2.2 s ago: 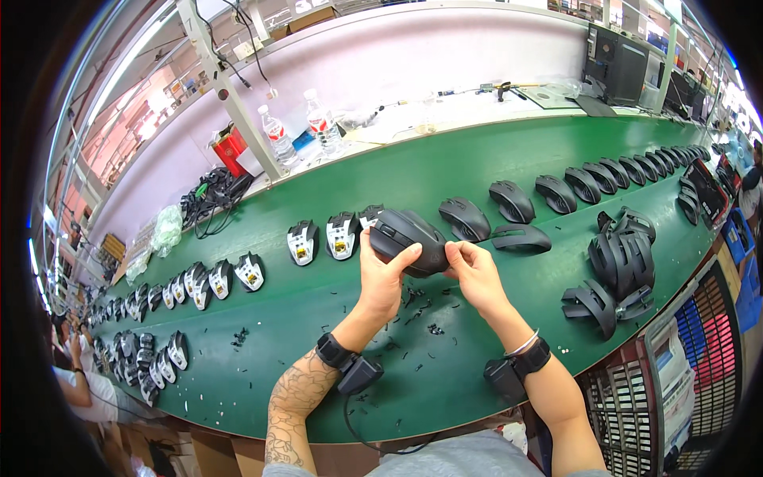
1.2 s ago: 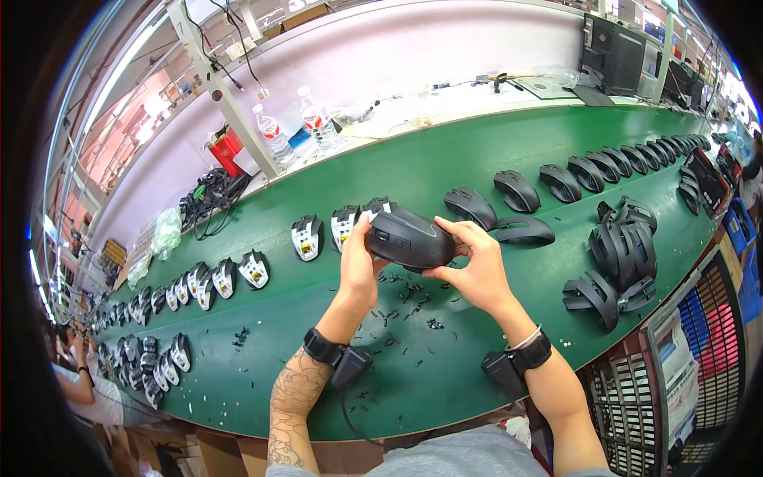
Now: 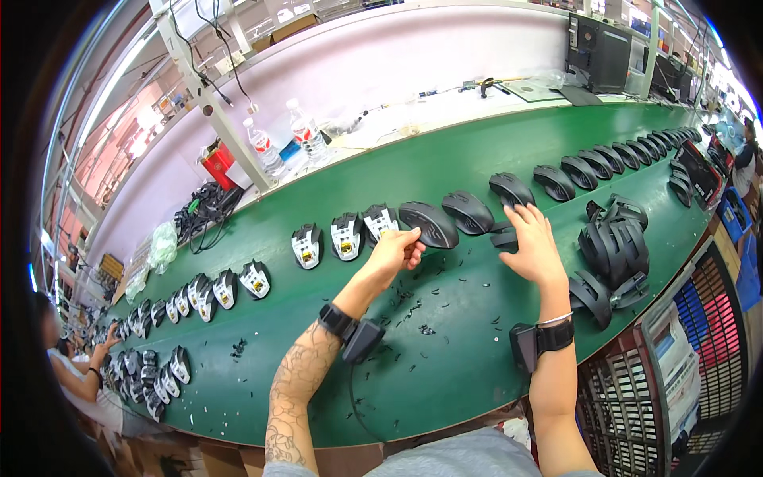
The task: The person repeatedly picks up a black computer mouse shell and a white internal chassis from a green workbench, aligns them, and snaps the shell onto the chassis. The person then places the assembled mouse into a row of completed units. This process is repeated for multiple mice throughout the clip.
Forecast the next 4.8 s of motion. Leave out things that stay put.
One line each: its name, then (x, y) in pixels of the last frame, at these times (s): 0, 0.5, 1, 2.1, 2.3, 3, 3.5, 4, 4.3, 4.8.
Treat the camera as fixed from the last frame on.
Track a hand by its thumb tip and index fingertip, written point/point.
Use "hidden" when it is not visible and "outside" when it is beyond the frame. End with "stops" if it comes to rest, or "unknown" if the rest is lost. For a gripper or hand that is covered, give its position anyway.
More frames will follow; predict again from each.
black computer mouse: (429, 224) (430, 226) (459, 212) stops
black mouse shell: (505, 238) (487, 232) (442, 240) (436, 237) (407, 247) (406, 255) (387, 245) (393, 242) stops
white mouse chassis: (380, 222) (380, 222) (380, 222) (372, 230) (387, 252) (404, 265) (385, 255) (391, 251) stops
left hand: (416, 227)/(418, 249) (422, 227)/(415, 230) (414, 224)/(436, 235) (384, 220)/(355, 211) (369, 220)/(374, 225) (407, 252)/(399, 239) (393, 248)/(380, 229) (378, 235)/(386, 226) (351, 225)/(378, 222) (347, 218)/(372, 226)
right hand: (505, 250)/(510, 208) (505, 250)/(491, 215) (454, 266)/(443, 219) (436, 260)/(437, 215) (411, 277)/(421, 231) (408, 282)/(417, 241) (426, 246)/(420, 258) (436, 241)/(430, 262) stops

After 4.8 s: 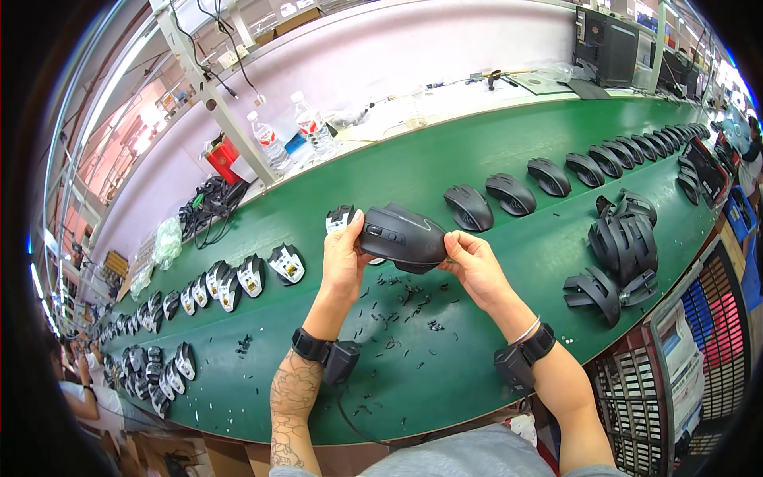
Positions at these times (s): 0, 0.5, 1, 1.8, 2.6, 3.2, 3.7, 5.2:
black mouse shell: (403, 236) (416, 225) (421, 215) (435, 208) stops
white mouse chassis: (402, 246) (415, 237) (420, 221) (436, 213) stops
black mouse shell: (598, 293) (598, 293) (598, 288) (596, 281) (515, 269) (435, 228) (446, 227) (474, 218)
left hand: (355, 211)/(381, 219) (422, 245)/(428, 266) (417, 220)/(417, 237) (435, 425)/outside (508, 408)/(539, 407) (427, 223)/(436, 247) (431, 223)/(436, 256) (501, 391)/(486, 397)
right hand: (447, 231)/(440, 251) (461, 224)/(445, 243) (558, 279)/(569, 239) (604, 303)/(609, 260) (538, 294)/(532, 237) (453, 263)/(448, 212) (459, 263)/(459, 212) (481, 234)/(477, 203)

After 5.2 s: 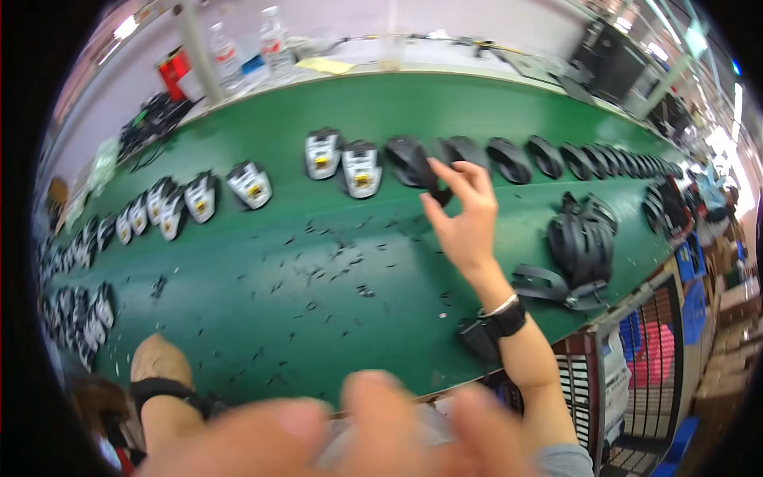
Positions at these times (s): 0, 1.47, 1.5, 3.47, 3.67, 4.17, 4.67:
black mouse shell: (430, 176) (432, 176) (430, 176) (378, 180) (372, 176) (380, 178) (382, 177)
white mouse chassis: (361, 168) (361, 168) (361, 168) (371, 188) (367, 182) (378, 186) (380, 187)
left hand: (438, 411)/(420, 423) (375, 226)/(376, 223) (375, 221)/(375, 217) (385, 186)/(365, 158) (378, 179)/(366, 156) (340, 150)/(366, 156) (341, 143)/(366, 157)
right hand: (432, 197)/(436, 162) (429, 200)/(432, 164) (428, 200)/(432, 163) (396, 210)/(410, 178) (419, 190)/(405, 206) (428, 189)/(414, 206) (430, 185)/(417, 202)

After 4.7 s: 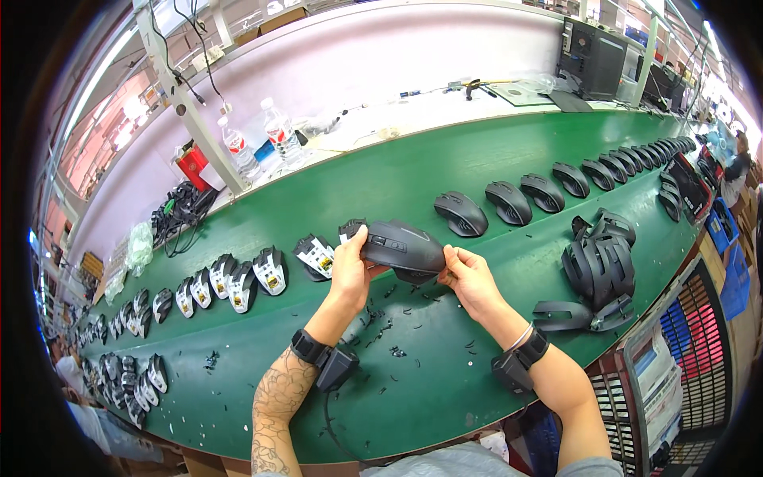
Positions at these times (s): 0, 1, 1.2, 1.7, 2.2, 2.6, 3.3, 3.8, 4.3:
black mouse shell: (403, 248) (438, 227) stops
white mouse chassis: (402, 259) (438, 234) stops
black mouse shell: (561, 316) (561, 316) (557, 314) (392, 277) (407, 279) (443, 256) (442, 244) (406, 265) (404, 275)
white mouse chassis: (351, 231) (351, 231) (351, 231) (351, 231) (351, 231) (351, 231) (391, 234) (392, 271) (400, 287)
left hand: (361, 225)/(386, 232) (542, 328)/(557, 289) (522, 331)/(538, 296) (395, 300)/(405, 259) (397, 262)/(408, 266) (422, 209)/(408, 202) (415, 235)/(384, 201) (375, 238)/(392, 238) (423, 277)/(395, 249)
right hand: (447, 246)/(438, 263) (434, 317)/(447, 314) (440, 311)/(449, 308) (423, 305)/(410, 252) (431, 292)/(424, 247) (450, 254)/(458, 204) (450, 262)/(446, 234) (415, 290)/(429, 245) (415, 296)/(424, 254)

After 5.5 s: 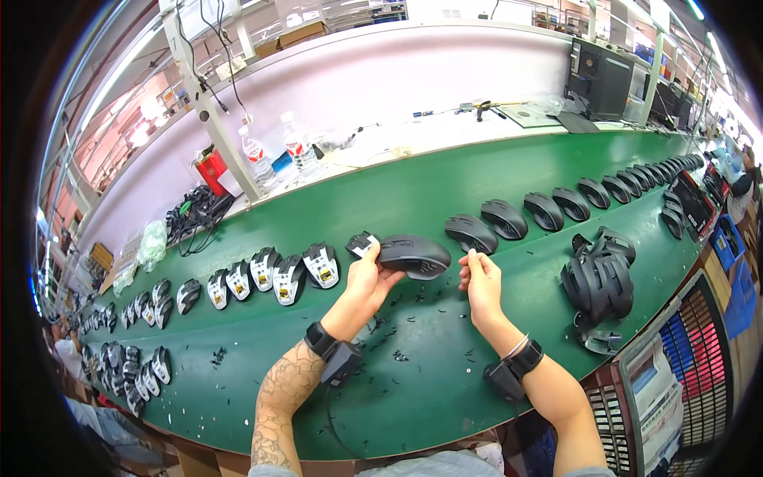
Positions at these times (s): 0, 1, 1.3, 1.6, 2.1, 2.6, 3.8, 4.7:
black mouse shell: (414, 253) (461, 230) stops
white mouse chassis: (414, 264) (459, 235) stops
black mouse shell: (597, 337) (597, 337) (583, 331) (503, 318) (410, 309) (409, 266) (451, 253) (422, 275)
white mouse chassis: (362, 246) (362, 246) (362, 246) (362, 246) (362, 246) (362, 246) (416, 246) (423, 286)
left hand: (373, 239)/(389, 245) (563, 331)/(578, 322) (542, 343)/(557, 339) (472, 338)/(487, 329) (397, 325)/(401, 316) (386, 288)/(401, 283) (420, 241)/(401, 222) (421, 266)/(413, 247)
right hand: (471, 248)/(460, 265) (420, 370)/(428, 358) (410, 359)/(420, 352) (403, 345)/(415, 341) (416, 286)/(444, 241) (410, 297)/(419, 250) (444, 271)/(453, 240) (418, 298)/(434, 262)

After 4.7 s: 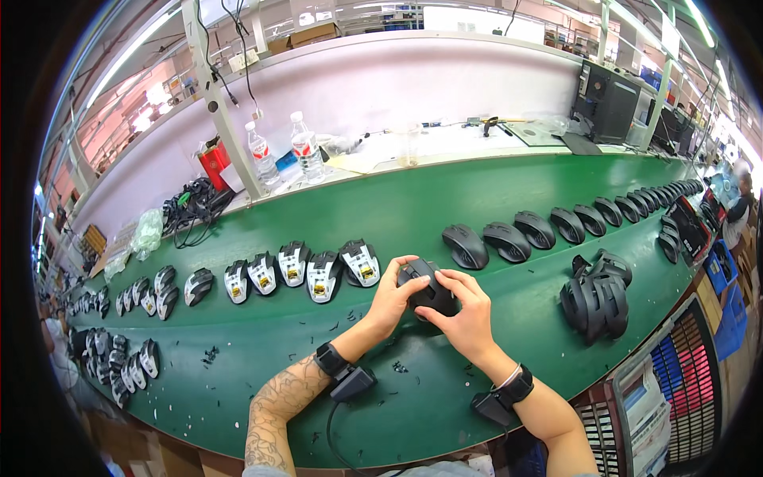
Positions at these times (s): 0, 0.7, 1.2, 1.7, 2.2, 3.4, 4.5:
black mouse shell: (427, 287) (410, 271) (416, 269) (430, 264) (426, 255) (439, 248) (439, 248)
white mouse chassis: (423, 297) (408, 280) (415, 279) (430, 274) (424, 262) (436, 252) (436, 252)
black mouse shell: hidden hidden hidden hidden (583, 276) (468, 266) (447, 278)
white mouse chassis: (360, 262) (360, 262) (360, 262) (360, 262) (360, 262) (360, 262) (401, 256)
left hand: (426, 278)/(418, 258) (413, 272)/(393, 240) (379, 248)/(404, 249) (422, 266)/(436, 293) (416, 256)/(415, 275) (442, 255)/(449, 267) (413, 263)/(387, 235)
right hand: (421, 310)/(439, 275) (448, 279)/(443, 293) (457, 268)/(444, 284) (468, 270)/(449, 280) (545, 282)/(558, 260) (457, 291)/(469, 243) (442, 304)/(445, 275)

